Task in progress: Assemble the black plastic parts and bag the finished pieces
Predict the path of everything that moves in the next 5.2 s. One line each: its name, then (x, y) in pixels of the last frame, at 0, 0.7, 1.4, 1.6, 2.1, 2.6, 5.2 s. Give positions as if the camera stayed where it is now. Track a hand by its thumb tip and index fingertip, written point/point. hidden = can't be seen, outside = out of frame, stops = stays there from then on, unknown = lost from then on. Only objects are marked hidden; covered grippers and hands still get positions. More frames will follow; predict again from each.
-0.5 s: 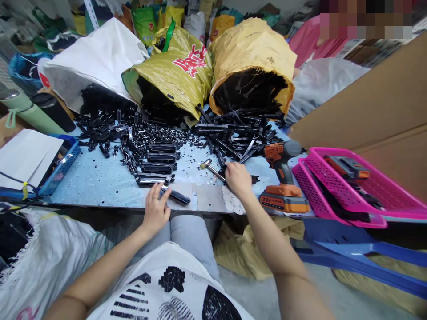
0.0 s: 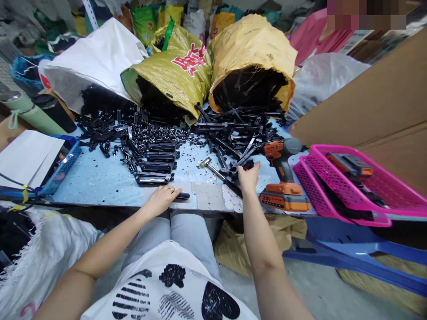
orange and gray cordless drill: (283, 171) (283, 171) (283, 171) (283, 171) (283, 171) (283, 171) (198, 133)
long hinged black plastic arm: (242, 168) (187, 203) (189, 201) (191, 205) (193, 204) (193, 204) hidden
left hand: (172, 197)/(180, 190) (185, 210)/(181, 191) (196, 174)/(197, 166) (193, 144)/(195, 142) (168, 161)/(171, 162) (159, 189)/(161, 191) (179, 164)/(171, 151)
right hand: (239, 165)/(259, 160) (190, 206)/(198, 200) (198, 204)/(206, 199) (202, 196)/(205, 193) (206, 150)/(203, 147) (192, 191)/(191, 193) (180, 139)/(184, 136)

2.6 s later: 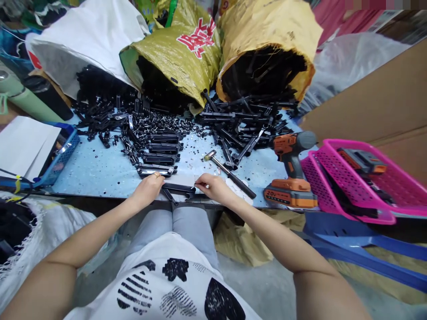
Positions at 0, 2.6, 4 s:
orange and gray cordless drill: (294, 167) (202, 122) (155, 139)
left hand: (162, 182)/(164, 184) (183, 157)/(175, 143) (175, 174)/(168, 159)
right hand: (197, 185)/(196, 187) (186, 129)/(190, 127) (146, 151)/(150, 148)

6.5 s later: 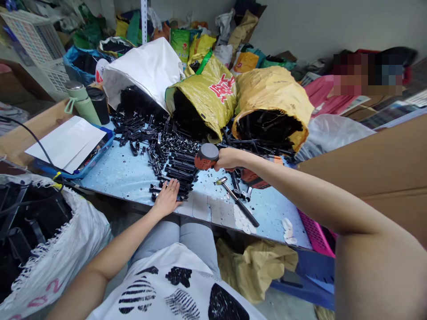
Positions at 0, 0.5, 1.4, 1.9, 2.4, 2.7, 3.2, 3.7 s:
orange and gray cordless drill: (227, 164) (224, 173) (227, 199) (305, 210) (276, 228) stops
left hand: (182, 202)/(179, 183) (182, 201)/(178, 183) (181, 200)/(180, 183) (183, 200)/(181, 183) (157, 194)/(156, 193) (159, 194)/(156, 192) (157, 196)/(155, 191) (158, 195)/(153, 188)
right hand: (215, 169)/(216, 168) (212, 180)/(213, 176) (212, 205)/(212, 199) (281, 193)/(286, 195) (265, 171)/(272, 169) (194, 160)/(190, 157) (187, 164)/(186, 161) (189, 163)/(186, 161)

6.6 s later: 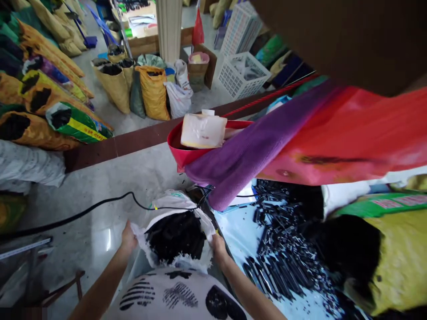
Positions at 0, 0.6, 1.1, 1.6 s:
white woven sack marked 702: (175, 234) (180, 220) (186, 223) (186, 222)
right hand: (209, 233)/(209, 240) (228, 212)/(220, 215) (208, 242)/(211, 229) (276, 279)/(278, 272)

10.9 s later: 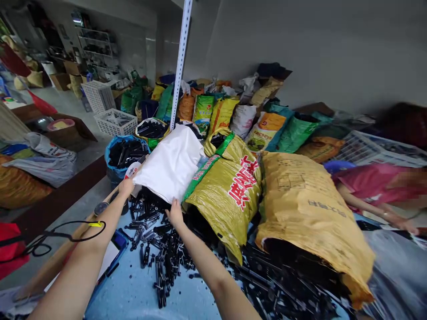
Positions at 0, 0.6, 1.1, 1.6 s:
yellow-green sack with red lettering: (223, 191) (223, 191) (225, 184) (251, 190)
right hand: (168, 210)/(173, 199) (181, 198)/(182, 202) (220, 244)/(231, 234) (258, 250)/(256, 248)

